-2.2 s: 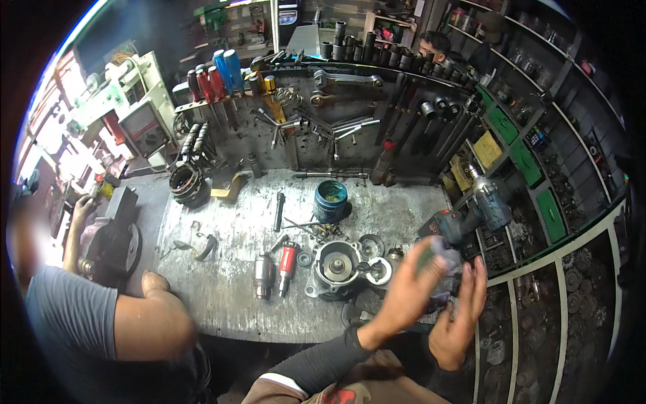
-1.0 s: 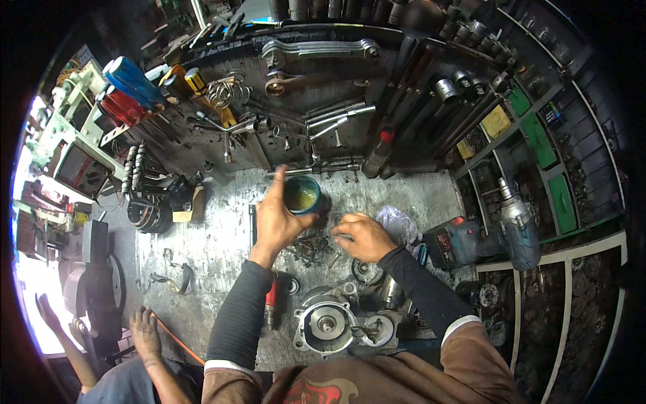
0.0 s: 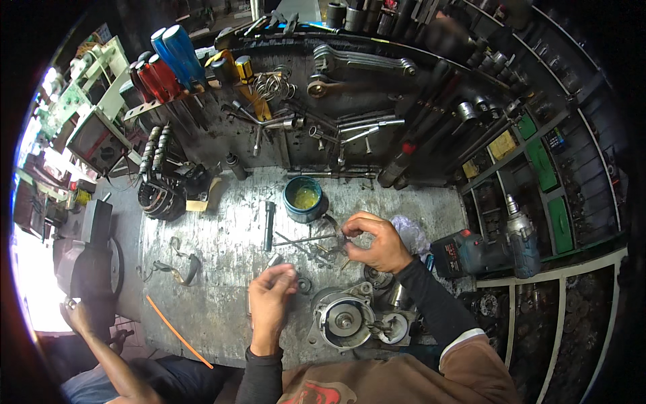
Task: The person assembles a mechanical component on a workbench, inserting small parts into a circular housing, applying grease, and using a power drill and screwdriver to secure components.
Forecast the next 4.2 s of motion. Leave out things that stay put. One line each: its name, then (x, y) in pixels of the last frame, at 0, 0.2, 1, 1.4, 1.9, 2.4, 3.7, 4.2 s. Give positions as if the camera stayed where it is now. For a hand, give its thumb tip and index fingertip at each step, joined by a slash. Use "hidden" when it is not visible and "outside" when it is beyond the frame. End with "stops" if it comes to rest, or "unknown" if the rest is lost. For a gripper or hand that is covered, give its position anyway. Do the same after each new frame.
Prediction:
forked metal lever: (338, 236) (345, 232) (318, 249) (311, 242) (310, 242) (305, 246) (298, 226) hidden
left hand: (290, 271)/(292, 266) (326, 258)/(331, 256) (306, 255)/(317, 255) (308, 260)/(309, 249) (308, 260)/(303, 238) (303, 260)/(290, 232) (298, 231)/(297, 220) (306, 226)/(271, 200)
right hand: (347, 249)/(346, 233) (350, 252)/(350, 232) (328, 264)/(332, 246) (322, 252)/(326, 247) (322, 256)/(322, 248) (318, 267)/(317, 251) (304, 248)/(306, 229) (312, 192)/(316, 186)

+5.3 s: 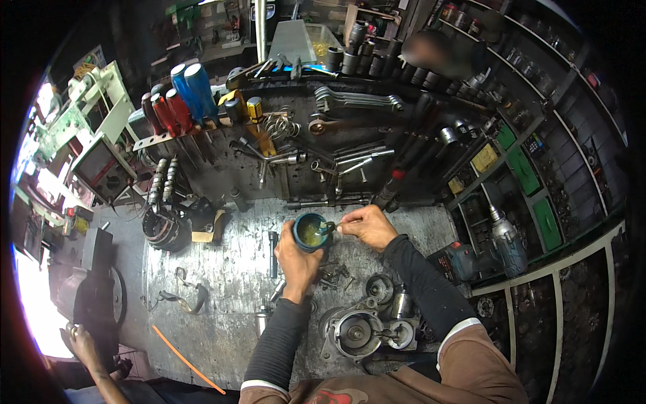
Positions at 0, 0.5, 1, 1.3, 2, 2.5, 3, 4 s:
forked metal lever: (327, 228) (415, 280) (428, 309) (420, 315) (402, 328) (390, 336) (394, 335) (386, 334)
left hand: (319, 248)/(296, 223) (347, 322)/(332, 317) (343, 339)/(346, 329) (337, 344)/(350, 335) (336, 343)/(352, 333) (347, 341)/(351, 336) (349, 341)/(351, 338) (345, 347)/(355, 336)
right hand: (338, 229)/(339, 225) (419, 289)/(414, 275) (416, 314)/(414, 298) (391, 323)/(387, 310) (367, 325)/(367, 318) (378, 342)/(379, 327) (383, 336)/(386, 330) (391, 329)/(391, 306)

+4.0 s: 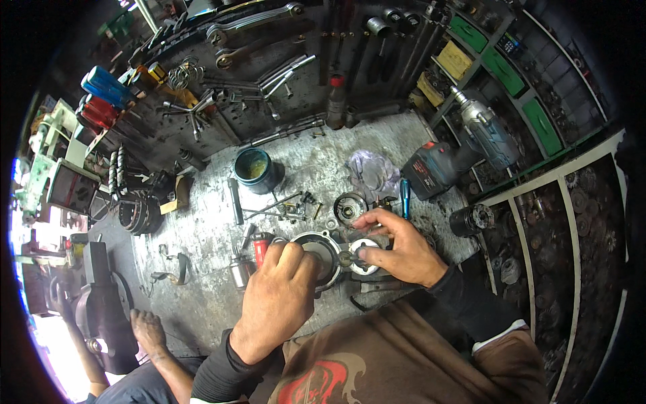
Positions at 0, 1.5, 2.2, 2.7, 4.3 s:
small round gear: hidden (280, 244) (282, 245) (268, 204) (256, 158)
left hand: (304, 281)/(311, 266) (244, 263)/(236, 251) (242, 238)/(236, 229) (265, 227)/(262, 215) (243, 249)/(236, 238)
right hand: (361, 253)/(356, 225) (307, 219)/(302, 215) (295, 257)/(290, 239) (276, 192)/(282, 215) (261, 155)/(264, 148)

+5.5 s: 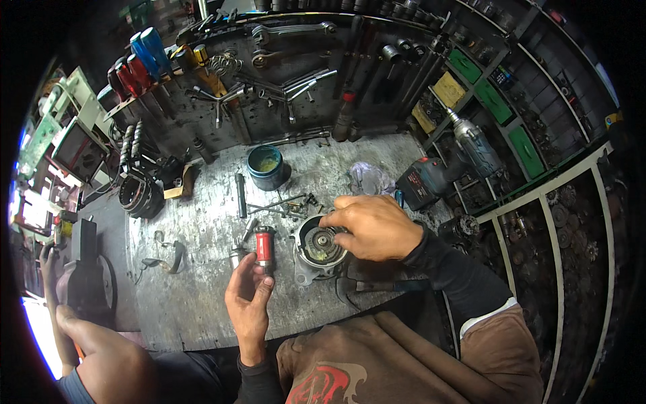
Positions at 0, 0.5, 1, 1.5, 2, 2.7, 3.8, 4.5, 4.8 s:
round metal housing cover: hidden hidden (410, 255) (410, 255) (418, 254) (310, 253) (320, 242) (276, 249) (252, 256)
small dark metal insert: hidden hidden hidden hidden hidden hidden hidden (358, 241) (370, 231)
left hand: (272, 278)/(255, 255) (284, 274)/(260, 246) (268, 254)/(242, 226) (313, 285)/(251, 233) (307, 276)/(248, 215) (236, 269)/(224, 251) (338, 288)/(282, 215) (303, 274)/(241, 232) (273, 272)/(223, 245)
right hand: (338, 241)/(327, 229) (332, 246)/(320, 228) (370, 185)/(370, 175) (382, 205)/(382, 189) (413, 272)/(419, 237) (330, 277)/(290, 218) (361, 219)/(357, 192) (361, 252)/(358, 228) (377, 235)/(377, 210)

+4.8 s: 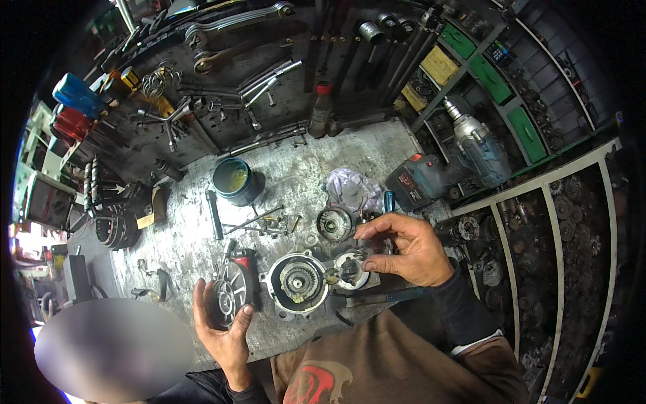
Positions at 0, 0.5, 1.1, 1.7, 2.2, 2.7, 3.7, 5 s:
round metal housing cover: (229, 294) (256, 304) hidden hidden (257, 303) (257, 303) (257, 303) (266, 298)
small dark metal insert: (352, 265) (344, 272) (400, 241) (339, 275) (334, 275) hidden hidden hidden
left hand: (253, 307)/(200, 281) (270, 311)/(241, 287) (326, 279)/(346, 267) (275, 166)/(310, 116) (284, 200)/(289, 175) (287, 218)/(286, 204) (260, 277)/(226, 239) (277, 317)/(247, 283)
right hand: (362, 270)/(360, 239) (349, 284)/(346, 258) (400, 258)/(403, 225) (353, 292)/(349, 270) (348, 287)/(338, 271) (346, 292)/(337, 278) (312, 225)/(307, 218) (280, 226)/(276, 219)

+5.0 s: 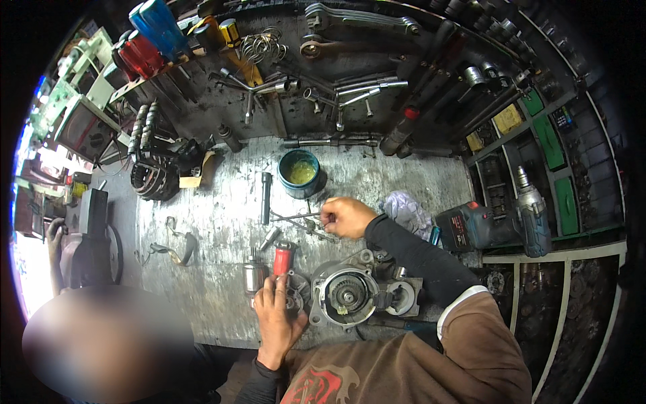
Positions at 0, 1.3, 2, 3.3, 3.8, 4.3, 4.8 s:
round metal housing cover: (294, 294) (333, 310) (345, 304) (359, 301) stops
short metal bolt: (308, 206) hidden hidden (310, 204) (323, 195) (390, 257) (368, 282)
left hand: (297, 314)/(281, 275) (321, 338)/(319, 272) (348, 334)/(341, 269) (354, 331)/(356, 270) (362, 323)/(351, 269) (355, 329)/(351, 269) (358, 328)/(351, 267)
right hand: (327, 228)/(326, 220) (400, 277)/(393, 254) (414, 374)/(413, 380) (311, 215)/(314, 207) (313, 201)/(318, 195) (384, 268)/(381, 245) (374, 284)/(368, 270)

